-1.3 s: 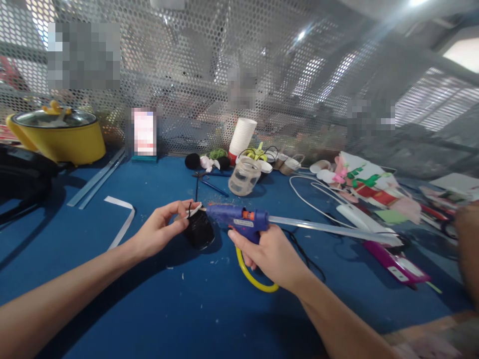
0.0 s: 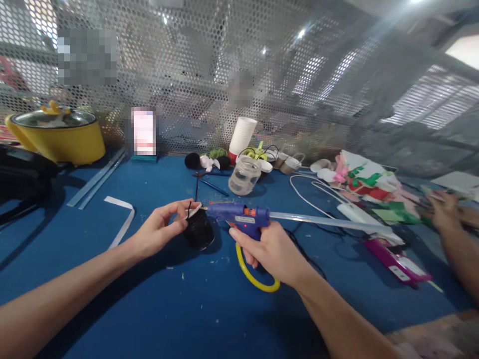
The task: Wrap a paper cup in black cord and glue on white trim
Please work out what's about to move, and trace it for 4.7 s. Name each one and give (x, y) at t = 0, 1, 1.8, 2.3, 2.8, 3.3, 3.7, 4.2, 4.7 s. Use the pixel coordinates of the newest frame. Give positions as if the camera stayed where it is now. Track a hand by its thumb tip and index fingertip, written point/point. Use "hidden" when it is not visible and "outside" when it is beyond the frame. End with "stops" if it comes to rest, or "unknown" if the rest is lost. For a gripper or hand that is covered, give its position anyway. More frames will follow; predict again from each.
blue hot glue gun: (245, 216) (242, 224) (251, 199) (258, 161) stops
black cord: (196, 189) (196, 190) (195, 188) (191, 187) (190, 189) (198, 186) (208, 190) (205, 194) (205, 194)
right hand: (231, 230)/(249, 252) (228, 239)/(240, 254) (238, 212)/(237, 222) (248, 154)/(252, 164) (226, 168)/(231, 179) (199, 198)/(199, 208) (211, 201)/(210, 203) (208, 202)/(207, 204) (205, 203)/(209, 207)

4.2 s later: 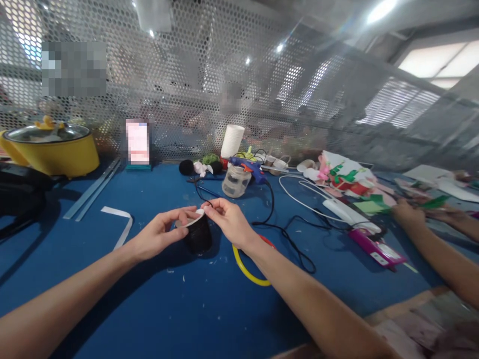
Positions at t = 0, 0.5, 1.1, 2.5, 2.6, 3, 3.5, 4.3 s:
blue hot glue gun: (250, 168) (250, 168) (250, 168) (247, 166) (247, 165) (253, 151) (240, 208) (234, 220)
black cord: (201, 198) (201, 198) (201, 202) (185, 195) (189, 196) stops
left hand: (193, 227)/(185, 234) (188, 226)/(183, 228) (194, 227)/(190, 232) (189, 218)/(183, 224) (190, 219)/(184, 225) (190, 221)/(183, 226) (190, 218)/(182, 225) (192, 217)/(183, 223)
right hand: (204, 206)/(204, 208) (202, 207)/(206, 210) (199, 214)/(203, 218) unknown

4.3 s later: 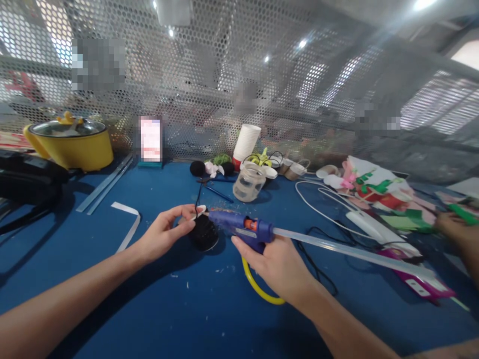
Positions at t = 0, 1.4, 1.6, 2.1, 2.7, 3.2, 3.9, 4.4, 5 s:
blue hot glue gun: (246, 227) (249, 219) (246, 226) (244, 222) (249, 214) (247, 219) (239, 232) (247, 216) (247, 212)
right hand: (234, 237)/(235, 235) (234, 232)/(243, 246) (231, 237)/(240, 248) (232, 234)/(242, 248) (235, 225)/(240, 241) (232, 231)/(238, 242) (226, 240)/(228, 248) (233, 228)/(239, 246) (234, 223)/(240, 239)

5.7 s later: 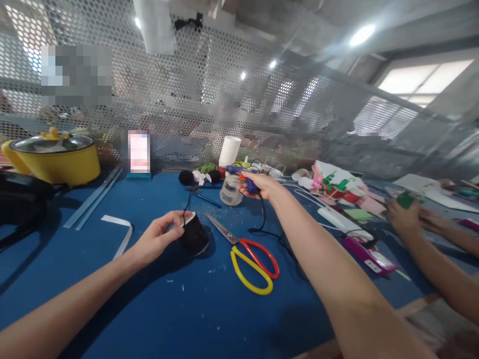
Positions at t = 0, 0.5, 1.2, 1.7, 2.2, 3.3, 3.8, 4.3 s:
paper cup wrapped in black cord: (193, 233) (194, 235) (199, 238) (209, 249) (205, 244) (199, 244) (195, 251) (196, 248)
black cord: (187, 200) (188, 202) (204, 200) (215, 205) (214, 205) (208, 208) (203, 212) (202, 211)
left hand: (188, 225)/(180, 231) (189, 227)/(181, 234) (192, 229)/(188, 236) (196, 237)/(195, 244) (194, 233)/(192, 238) (188, 234)/(186, 234) (199, 239)/(196, 240) (198, 240)/(196, 239)
right hand: (239, 171)/(239, 179) (225, 178)/(229, 193) (207, 209)/(210, 212) (215, 216)/(215, 218) (218, 217)/(218, 219) (208, 222)/(213, 224) (204, 229)/(207, 232) (206, 229)/(209, 233)

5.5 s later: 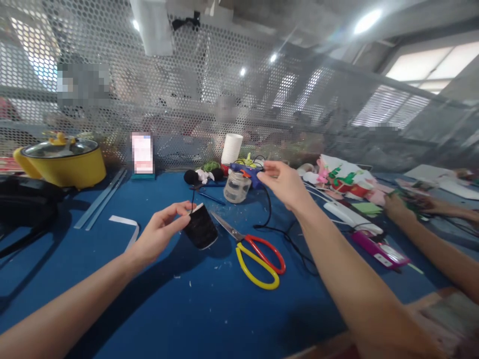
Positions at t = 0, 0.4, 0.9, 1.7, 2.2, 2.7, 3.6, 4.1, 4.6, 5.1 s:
paper cup wrapped in black cord: (200, 226) (202, 245) (201, 233) stops
blue hot glue gun: (249, 173) (249, 174) (260, 171) (236, 229) (236, 230) (237, 228) (238, 223) (237, 224) (234, 230) (238, 221)
black cord: (193, 197) (198, 206) (193, 201) stops
left hand: (194, 217)/(188, 224) (201, 230)/(194, 237) (197, 225)/(192, 231) (196, 221)/(190, 229) (196, 221)/(190, 230) (197, 221)/(188, 230) (194, 223)/(188, 232) stops
right hand: (258, 174)/(262, 169) (246, 174)/(250, 180) (249, 189)/(248, 181) (226, 239)/(227, 246) (226, 240)/(229, 246) unknown

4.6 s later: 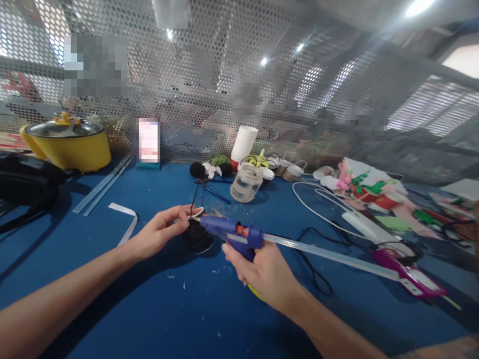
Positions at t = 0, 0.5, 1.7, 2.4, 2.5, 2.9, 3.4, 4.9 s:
blue hot glue gun: (237, 234) (243, 225) (244, 223) (240, 232) (240, 234) (241, 233) (244, 220) (259, 172)
right hand: (224, 244)/(226, 254) (231, 235)/(236, 248) (231, 233)/(237, 249) (226, 243)/(230, 250) (225, 245)/(229, 250) (225, 243)/(232, 255) (231, 232)/(237, 251) (214, 180)/(221, 199)

